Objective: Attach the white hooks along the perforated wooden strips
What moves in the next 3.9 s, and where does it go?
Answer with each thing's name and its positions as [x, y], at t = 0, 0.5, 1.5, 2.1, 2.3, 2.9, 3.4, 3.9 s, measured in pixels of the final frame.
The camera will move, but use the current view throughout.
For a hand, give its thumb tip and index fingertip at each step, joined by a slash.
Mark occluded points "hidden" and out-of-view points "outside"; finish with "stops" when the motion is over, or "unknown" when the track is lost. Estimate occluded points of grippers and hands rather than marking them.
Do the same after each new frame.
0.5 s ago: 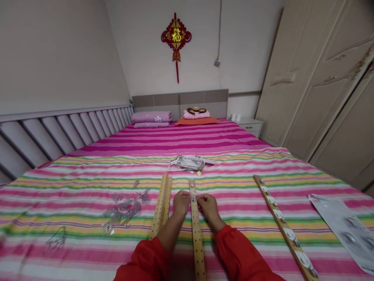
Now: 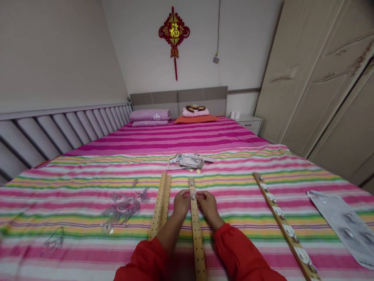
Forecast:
right hand: [196, 194]/[195, 194] [197, 196]/[192, 191] [211, 225]/[210, 223] [208, 229]/[206, 227] [208, 229]/[206, 228] [201, 205]/[192, 193] [198, 207]/[190, 199] [197, 207]/[189, 200]

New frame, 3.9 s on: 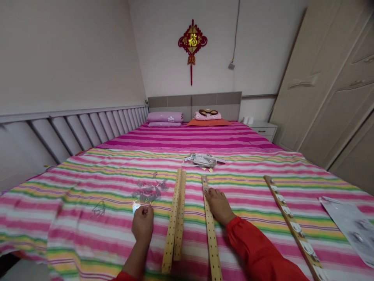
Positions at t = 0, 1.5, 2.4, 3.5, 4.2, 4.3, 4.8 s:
clear adhesive hook: hidden hidden hidden [146, 205] [192, 234] [197, 240] [209, 243]
left hand: [150, 205]/[150, 212] [203, 191]/[208, 187] [183, 199]/[186, 195] [149, 204]/[147, 213] [190, 233]/[189, 236] [198, 238]/[198, 241] [204, 238]/[201, 246]
right hand: [210, 198]/[203, 192] [211, 200]/[203, 191] [218, 214]/[207, 204] [210, 244]/[204, 235] [201, 245]/[198, 236] [205, 244]/[201, 238] [219, 241]/[219, 249]

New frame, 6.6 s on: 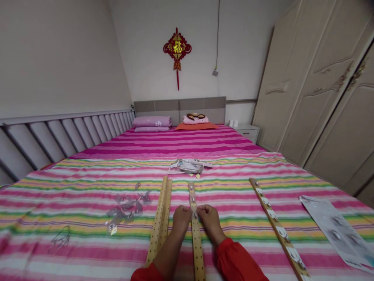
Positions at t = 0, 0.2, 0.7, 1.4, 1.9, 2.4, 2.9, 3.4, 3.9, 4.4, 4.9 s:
clear adhesive hook: hidden hidden hidden hidden hidden [126, 222] [125, 227] [152, 247] outside [200, 275] [197, 238]
left hand: [190, 211]/[190, 212] [191, 211]/[189, 212] [193, 212]/[193, 209] [193, 216]/[195, 208] [154, 225]/[153, 218] [136, 224]/[134, 220] [123, 233]/[121, 231] [149, 252]/[143, 254] outside [194, 265]/[191, 254] [194, 228]/[193, 228]
right hand: [198, 209]/[197, 210] [198, 209]/[197, 211] [197, 210]/[194, 207] [197, 217]/[195, 211] [206, 225]/[206, 221] [205, 230]/[204, 228] [205, 231]/[204, 228] [206, 230]/[205, 227] [194, 259]/[192, 262] [203, 265]/[204, 267] [201, 231]/[204, 234]

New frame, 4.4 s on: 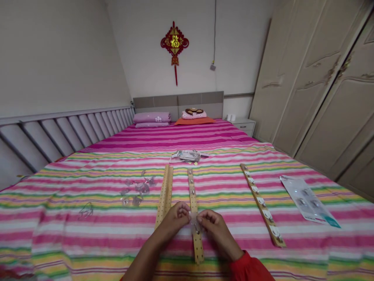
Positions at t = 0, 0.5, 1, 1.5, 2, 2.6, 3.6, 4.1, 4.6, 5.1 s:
clear adhesive hook: [195, 223] [194, 206] stops
clear adhesive hook: [137, 201] [137, 201] [137, 201] [137, 201] [137, 201] [137, 201] [135, 202] [136, 206] stops
left hand: [191, 218]/[189, 212] [192, 200]/[190, 200] [190, 199]/[189, 198] [192, 199]/[190, 199] [193, 200]/[191, 199] [194, 208]/[193, 197] [137, 202]/[132, 205] [135, 210]/[134, 205] stops
right hand: [197, 217]/[198, 220] [197, 201]/[199, 203] [197, 200]/[198, 203] [196, 200]/[198, 203] [196, 197]/[200, 203] [196, 200]/[198, 203] [197, 201]/[198, 204] [198, 197]/[200, 202] [142, 212]/[139, 210] [146, 202]/[145, 202]

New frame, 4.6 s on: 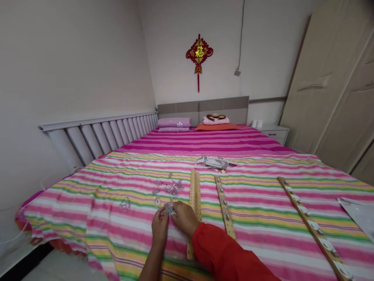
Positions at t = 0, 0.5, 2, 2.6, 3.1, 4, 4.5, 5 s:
clear adhesive hook: [168, 208] [168, 209] [163, 216] [192, 234] [226, 253] [239, 249] [236, 239] [233, 233]
left hand: [168, 211]/[165, 206] [168, 213]/[165, 207] [162, 216]/[161, 211] [186, 239]/[189, 231] [217, 262]/[232, 266] [231, 243]/[227, 238] [231, 231]/[229, 233] [227, 228]/[227, 229]
right hand: [175, 214]/[172, 211] [177, 204]/[176, 203] [175, 206]/[176, 210] [206, 234]/[203, 242] [231, 257]/[230, 259] [250, 252]/[243, 243] [239, 227]/[238, 234] [234, 223]/[238, 232]

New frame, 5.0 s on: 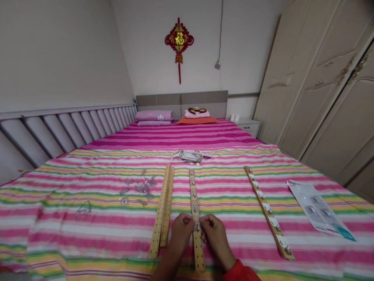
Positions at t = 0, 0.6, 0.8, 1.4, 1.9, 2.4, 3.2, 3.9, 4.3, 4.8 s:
clear adhesive hook: [143, 203] [143, 203] [143, 203] [143, 203] [143, 203] [140, 201] [144, 212] [189, 271] outside [200, 258]
left hand: [193, 221]/[193, 222] [193, 221]/[192, 221] [193, 221]/[191, 220] [193, 222]/[194, 218] [196, 232]/[195, 218] [133, 203]/[135, 198] [138, 209]/[137, 212] [187, 257]/[192, 250] [199, 271]/[202, 257] [197, 253]/[193, 251]
right hand: [198, 216]/[202, 224] [198, 216]/[202, 223] [197, 216]/[202, 223] [199, 221]/[200, 219] [199, 227]/[199, 220] [203, 222]/[201, 220] [204, 222]/[203, 221] [204, 248]/[202, 250] outside [203, 252]/[206, 262]

